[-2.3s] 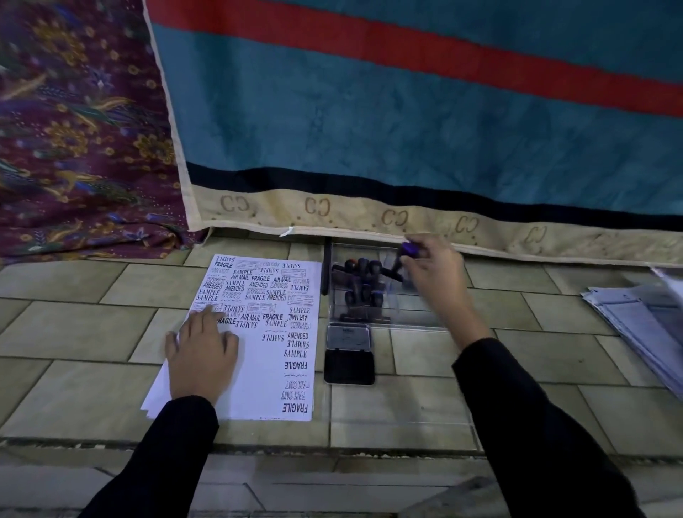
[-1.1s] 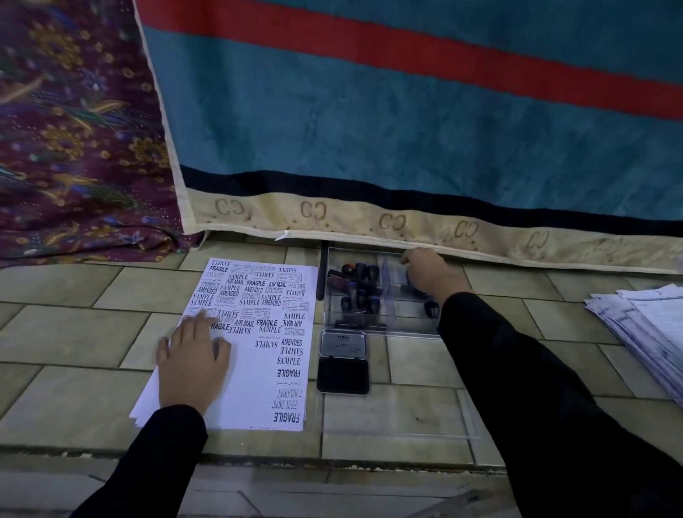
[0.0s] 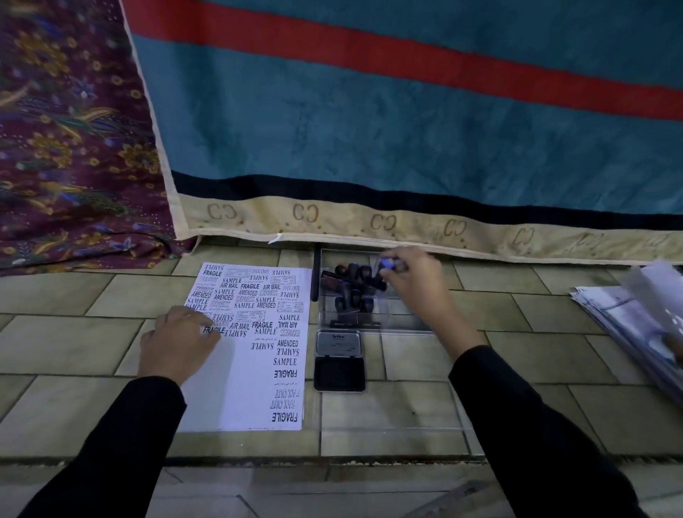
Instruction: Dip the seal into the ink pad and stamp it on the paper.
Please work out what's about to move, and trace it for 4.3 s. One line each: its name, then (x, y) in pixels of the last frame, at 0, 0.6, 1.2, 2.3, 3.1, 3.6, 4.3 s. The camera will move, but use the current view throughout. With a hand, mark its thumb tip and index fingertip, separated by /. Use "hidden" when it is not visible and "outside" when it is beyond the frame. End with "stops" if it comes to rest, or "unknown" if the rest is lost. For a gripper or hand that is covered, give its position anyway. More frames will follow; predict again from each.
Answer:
blue-topped rubber stamp: (382, 273) (339, 360) (340, 359) (257, 344) (310, 291) (409, 303) (401, 311)
left hand: (212, 333)/(209, 322) (336, 392)/(320, 339) (317, 353)/(305, 321) (220, 343)/(219, 325) stops
right hand: (383, 273)/(381, 258) (337, 358)/(333, 342) (336, 357)/(334, 343) (258, 337)/(258, 331) (311, 289)/(318, 271) (408, 300)/(412, 288) (418, 269)/(414, 263)

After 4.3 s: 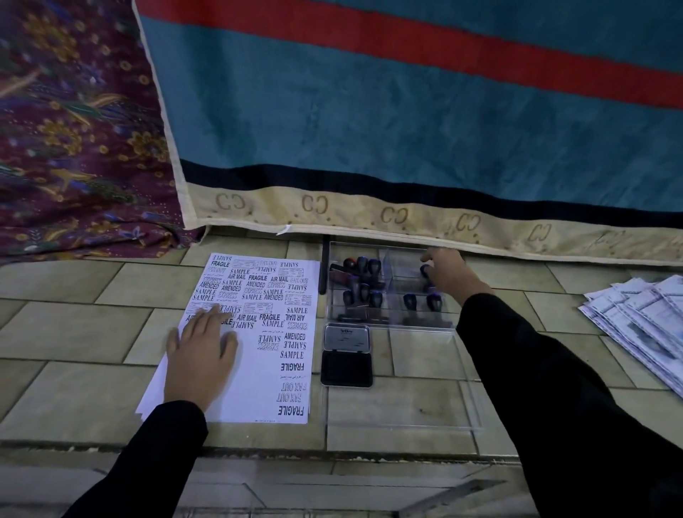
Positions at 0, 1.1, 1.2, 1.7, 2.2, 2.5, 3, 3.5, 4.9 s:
dark violet-topped rubber stamp: (429, 278) (358, 342) (356, 352) (347, 364) (346, 360) (333, 343) (266, 345) (263, 350) (431, 291)
left hand: (229, 334)/(229, 316) (318, 354)/(312, 329) (334, 376)/(325, 336) (337, 384)/(328, 344) (322, 358)/(311, 323) (228, 327)/(221, 309) (224, 339)/(212, 317) (225, 340)/(212, 318) (224, 340)/(217, 322)
right hand: (428, 264)/(425, 258) (355, 339)/(354, 321) (350, 348)/(351, 330) (338, 359)/(341, 344) (341, 356)/(340, 338) (333, 338)/(329, 319) (263, 338)/(262, 323) (262, 343)/(260, 330) (428, 289)/(428, 282)

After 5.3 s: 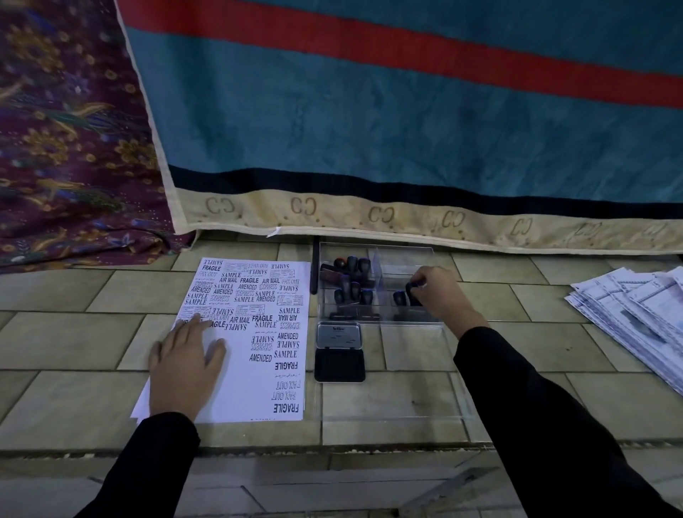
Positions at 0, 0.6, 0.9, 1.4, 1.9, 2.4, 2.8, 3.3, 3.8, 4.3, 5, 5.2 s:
bright purple-topped rubber stamp: (363, 268) (363, 268) (363, 266) (369, 256) (344, 321) (343, 352) (345, 357) (325, 342) (259, 352) (255, 358) (372, 238) (413, 250)
left hand: (219, 343)/(209, 326) (219, 344)/(211, 325) (220, 343)/(210, 324) (218, 342)/(209, 323) (271, 342)/(263, 312) (332, 378)/(319, 335) (335, 379)/(317, 336) (211, 333)/(203, 316) (209, 341)/(196, 320) (210, 342)/(197, 322) stops
right hand: (413, 287)/(413, 285) (376, 255)/(370, 253) (372, 259)/(367, 258) (370, 258)/(368, 244) (345, 315)/(341, 292) (338, 352)/(337, 331) (338, 360)/(340, 338) (320, 342)/(317, 317) (255, 349)/(254, 331) (252, 358)/(251, 339) (373, 238)/(380, 220) (415, 242)/(418, 234)

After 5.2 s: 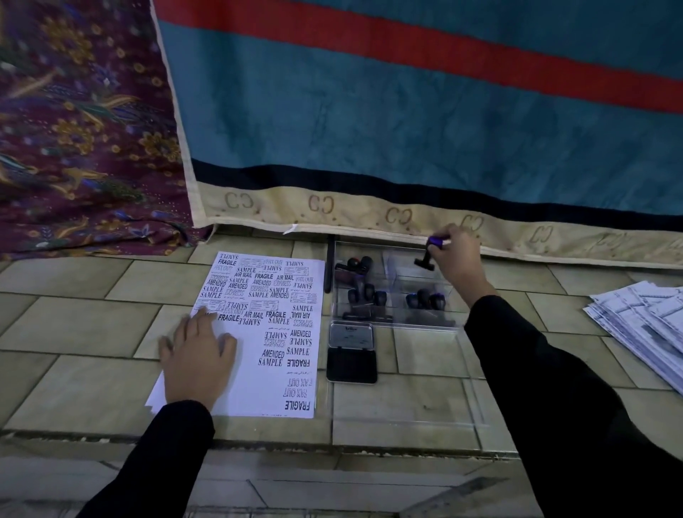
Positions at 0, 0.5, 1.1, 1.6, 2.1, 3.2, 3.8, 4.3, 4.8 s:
bright purple-topped rubber stamp: (430, 253) (427, 275) stops
blue-topped rubber stamp: (365, 265) (365, 265) (365, 265) (361, 263) (370, 265) (353, 350) (354, 355) (355, 353) (277, 353)
left hand: (222, 340)/(212, 318) (222, 340)/(211, 318) (222, 339)/(210, 317) (222, 340)/(210, 318) (223, 338)/(210, 318) (302, 343)/(294, 316) (345, 381)/(333, 336) (254, 318)/(246, 305) (232, 333)/(221, 311)
right hand: (432, 246)/(435, 238) (431, 265)/(430, 267) (375, 245)/(374, 246) (359, 256)/(367, 258) (370, 261)/(366, 253) (351, 348)/(354, 338) (351, 355)/(356, 347) (352, 355)/(354, 344) (276, 349)/(274, 336)

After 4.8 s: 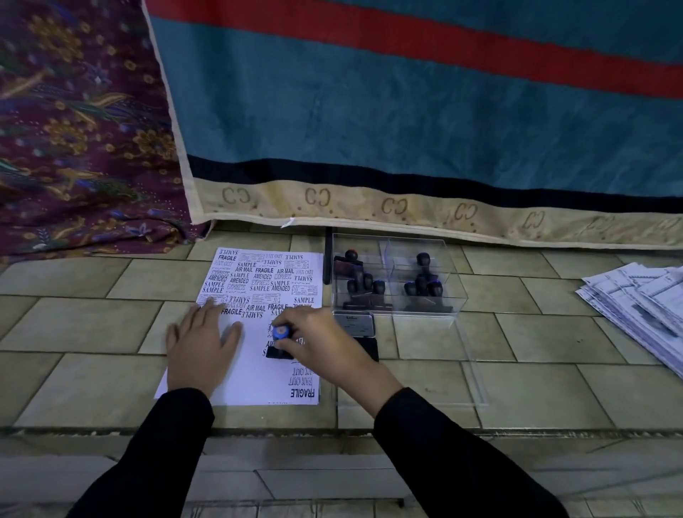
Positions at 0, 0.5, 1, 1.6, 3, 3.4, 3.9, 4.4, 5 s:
blue-topped rubber stamp: (281, 342) (275, 349) (272, 355) (412, 240) (403, 265) stops
red-topped wide rubber stamp: (349, 264) (349, 264) (349, 264) (349, 264) (350, 259) (350, 249) (356, 282) (355, 337) (354, 345)
left hand: (235, 326)/(222, 306) (235, 325)/(223, 305) (235, 326)/(223, 308) (235, 327)/(222, 309) (235, 327)/(223, 309) (237, 324)/(224, 310) (237, 320)/(223, 306) (305, 327)/(293, 302) (346, 369)/(333, 327)
right hand: (279, 338)/(277, 326) (273, 344)/(270, 333) (275, 351)/(273, 347) (418, 233)/(426, 219) (351, 243)/(353, 251) (349, 243)/(348, 237) (357, 277)/(356, 259) (351, 333)/(350, 317) (351, 341)/(350, 324)

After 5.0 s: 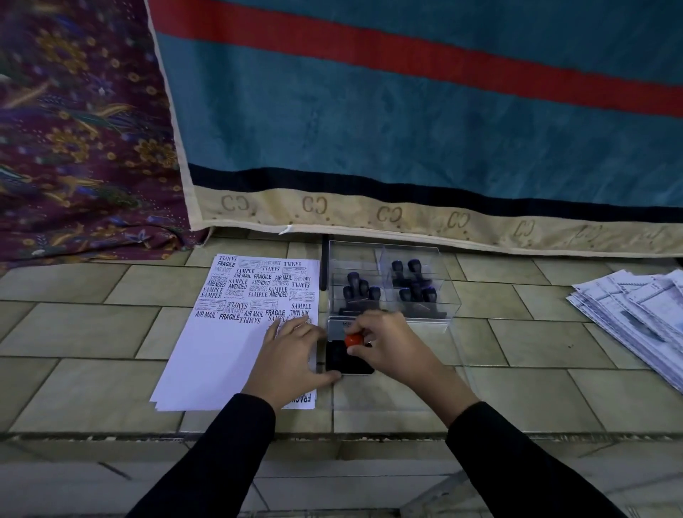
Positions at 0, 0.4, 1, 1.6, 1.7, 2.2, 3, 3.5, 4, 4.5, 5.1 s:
red-topped wide rubber stamp: (350, 349) (349, 346) (342, 343) (264, 366) (262, 369) (264, 375) (264, 373) (313, 292) (427, 252) (412, 264) (411, 264)
left hand: (342, 373)/(329, 332) (341, 374)/(328, 332) (217, 329)/(206, 312) (220, 336)/(206, 316) (221, 337)/(206, 317) (221, 337)/(206, 317) (225, 334)/(219, 306) (225, 333)/(225, 311) stops
right hand: (347, 346)/(346, 329) (346, 345)/(348, 330) (338, 339)/(336, 323) (258, 360)/(258, 341) (255, 365)/(257, 346) (258, 371)/(260, 354) (260, 371)/(262, 355) (327, 279)/(328, 270) (426, 239)/(437, 230) (411, 250)/(411, 250) (418, 245)/(411, 249)

